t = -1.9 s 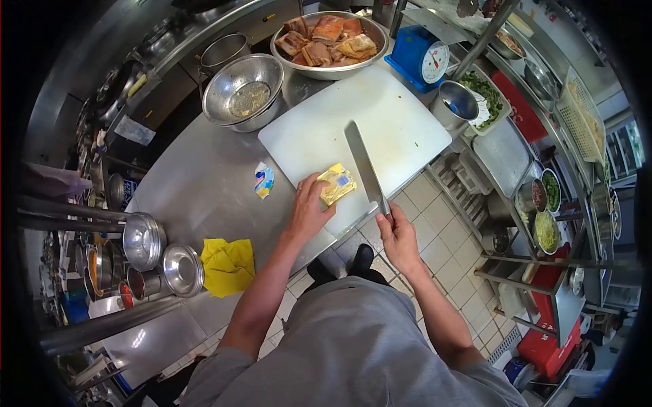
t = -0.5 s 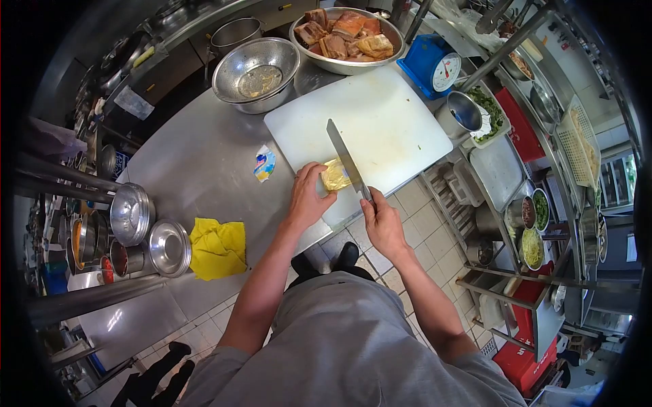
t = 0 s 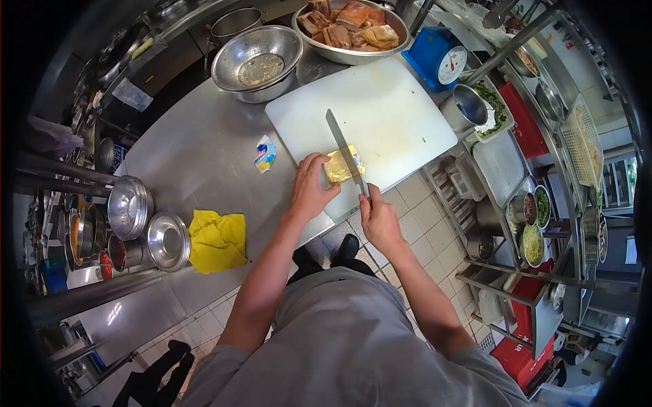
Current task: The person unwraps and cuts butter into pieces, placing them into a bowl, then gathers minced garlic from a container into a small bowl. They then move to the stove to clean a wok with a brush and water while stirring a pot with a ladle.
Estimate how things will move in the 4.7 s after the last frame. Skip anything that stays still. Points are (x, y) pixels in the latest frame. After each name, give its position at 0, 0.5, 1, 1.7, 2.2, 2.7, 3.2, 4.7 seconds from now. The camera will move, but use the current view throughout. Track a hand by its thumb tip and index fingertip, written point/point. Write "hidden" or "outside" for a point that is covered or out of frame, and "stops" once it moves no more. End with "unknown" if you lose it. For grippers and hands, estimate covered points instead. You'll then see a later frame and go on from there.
cleaver with red handle: (345, 153) (346, 152) (346, 153) (356, 176) (357, 179) (360, 182) (361, 175) (346, 161)
butter block in printed wrapper: (340, 166) (339, 166) (340, 167) (350, 180) stops
left hand: (336, 184)/(328, 160) (335, 185)/(327, 159) (336, 185)/(329, 159) (388, 141)/(389, 125) (388, 143)/(390, 126) (388, 146)/(390, 127) (387, 141)/(389, 122) (338, 155)/(329, 126)
right hand: (365, 197)/(370, 184) (363, 193)/(368, 185) (364, 195)/(369, 189) (378, 210)/(381, 212) (369, 212)/(377, 211) (369, 213)/(378, 214) (368, 209)/(377, 209) (359, 202)/(368, 204)

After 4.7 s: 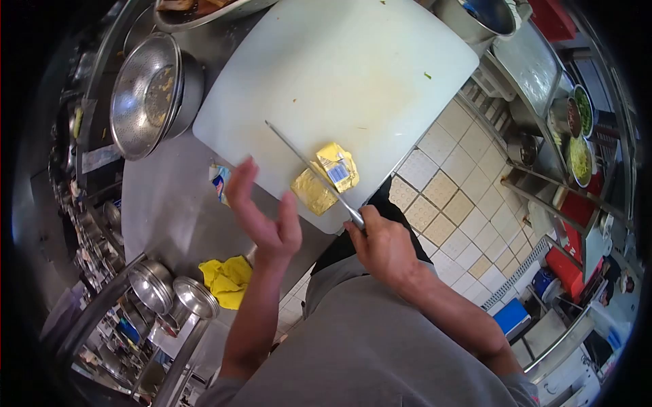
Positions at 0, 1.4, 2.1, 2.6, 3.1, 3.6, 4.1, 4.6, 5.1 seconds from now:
cleaver with red handle: (314, 169) (328, 92) stops
butter block in printed wrapper: (314, 191) (285, 208) (262, 218) (244, 202) (229, 206) (258, 234) (265, 230) stops
yellow butter piece: (337, 167) (322, 181) (312, 217) (311, 213) (333, 180) (326, 172) (324, 202) stops
left hand: (289, 195)/(249, 166) (300, 222)/(267, 197) (286, 231)/(245, 205) (264, 211)/(228, 191) (242, 210)/(215, 199) (268, 245)/(244, 231) (327, 238)/(297, 221) (344, 225)/(303, 203) (337, 228)/(302, 196)
right hand: (350, 227)/(364, 224) (335, 201)/(316, 170) (317, 220)/(304, 186) (313, 232)/(303, 206) (324, 206)/(320, 174) (315, 200)/(315, 165) (333, 234)/(330, 202) (360, 192)/(354, 178) (336, 212)/(342, 206)

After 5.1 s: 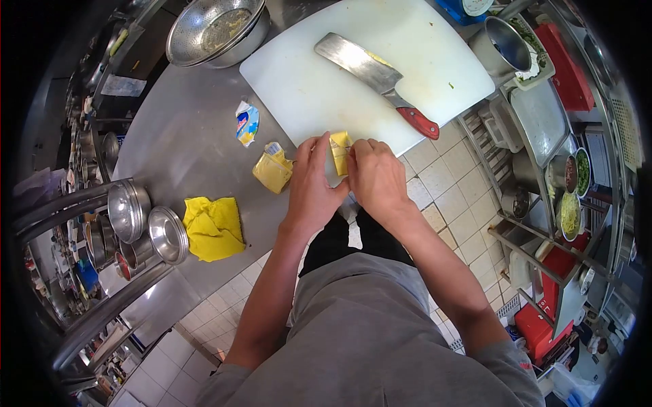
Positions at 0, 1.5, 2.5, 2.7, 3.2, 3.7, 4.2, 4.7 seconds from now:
left hand: (348, 178)/(327, 136) (345, 177)/(336, 132) (355, 173)/(342, 124) (352, 174)/(336, 129) (349, 174)/(330, 140) (344, 171)/(327, 138) (342, 172)/(330, 134) (350, 178)/(341, 133)
right hand: (352, 161)/(359, 158) (362, 174)/(359, 168) (389, 173)/(385, 159) (364, 165)/(358, 153) (360, 163)/(361, 158) (352, 142)/(354, 137) (424, 191)/(424, 184) (368, 160)/(371, 153)

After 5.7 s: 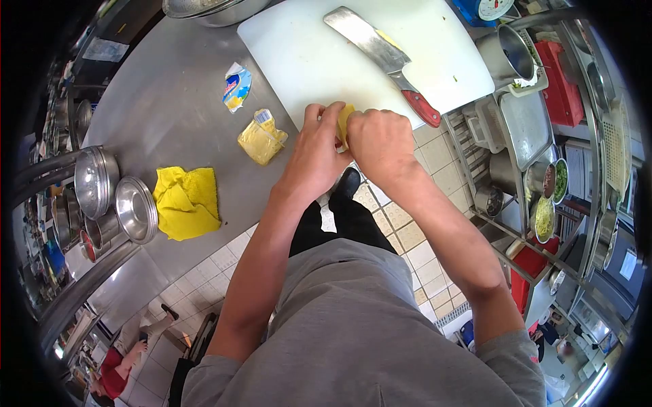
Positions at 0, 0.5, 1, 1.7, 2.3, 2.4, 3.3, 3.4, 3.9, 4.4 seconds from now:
butter block in printed wrapper: (262, 139) (262, 139) (262, 139) (262, 139) (262, 139) (261, 138) (267, 165) (266, 168) (256, 174) (235, 186)
left hand: (349, 150)/(341, 110) (349, 151)/(342, 106) (350, 150)/(344, 109) (349, 151)/(342, 106) (270, 151)/(241, 123) (274, 142)/(235, 129) (261, 176)/(260, 138) (261, 181)/(261, 143) (247, 182)/(251, 151) (214, 187)/(239, 164)
right hand: (357, 136)/(366, 136) (394, 131)/(394, 135) (369, 137)/(370, 133) (399, 99)/(402, 99) (463, 170)/(462, 164) (455, 168)/(455, 165) (315, 194)/(311, 157) (304, 196)/(295, 157) (297, 193)/(290, 185) (317, 168)/(307, 154)

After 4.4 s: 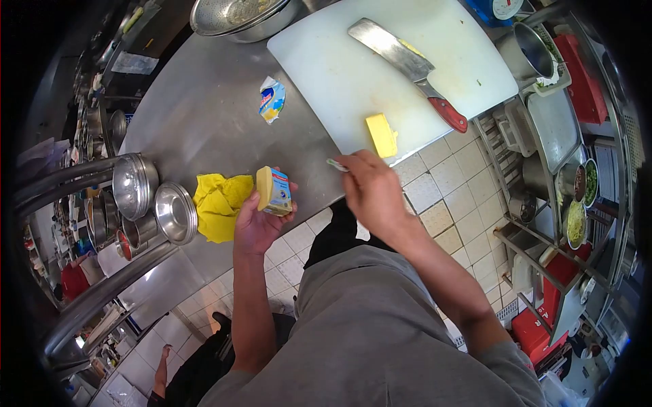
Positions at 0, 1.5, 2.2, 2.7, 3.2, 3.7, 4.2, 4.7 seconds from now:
cleaver with red handle: (403, 60) (403, 60) (406, 64) (398, 72) (401, 44) (380, 72) (379, 70) (399, 33)
butter block in printed wrapper: (274, 191) (304, 160) stops
yellow butter piece: (381, 135) (381, 103) (365, 100) (381, 99) stops
left hand: (254, 192)/(277, 171) (272, 186)/(268, 173) (347, 110)/(349, 83) (372, 118)/(364, 95) stops
right hand: (350, 175)/(341, 162) (385, 115)/(383, 102) (436, 125)/(438, 101) (424, 139)/(430, 123) (423, 121)/(430, 88) (410, 119)/(413, 113) (411, 118)/(416, 119) (426, 103)/(426, 98)

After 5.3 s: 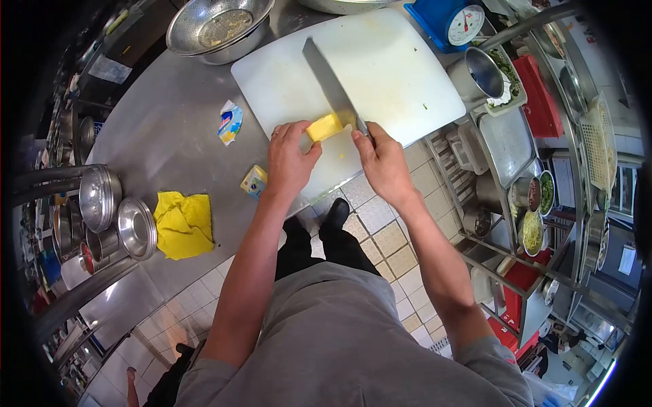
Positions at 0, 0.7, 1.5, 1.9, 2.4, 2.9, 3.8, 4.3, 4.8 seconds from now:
cleaver with red handle: (335, 92) (336, 76) (328, 98) (326, 98) (318, 102) (322, 97) (320, 101) (308, 92) (312, 99)
yellow butter piece: (325, 126) (325, 127) (321, 127) (320, 127) (317, 128) (318, 129) (317, 127) stops
left hand: (314, 143)/(308, 126) (313, 143)/(308, 125) (313, 143)/(307, 125) (313, 142)/(307, 125) (312, 142)/(306, 125) (312, 142)/(306, 122) (313, 139)/(306, 125) (303, 148)/(291, 126) (309, 140)/(307, 127)
right hand: (359, 133)/(362, 135) (354, 137)/(359, 134) (349, 141)/(356, 142) (348, 144)/(355, 140) (338, 142)/(346, 143) (344, 141)/(351, 149) (340, 144)/(347, 147) (329, 146)/(338, 142) (334, 143)/(341, 153)

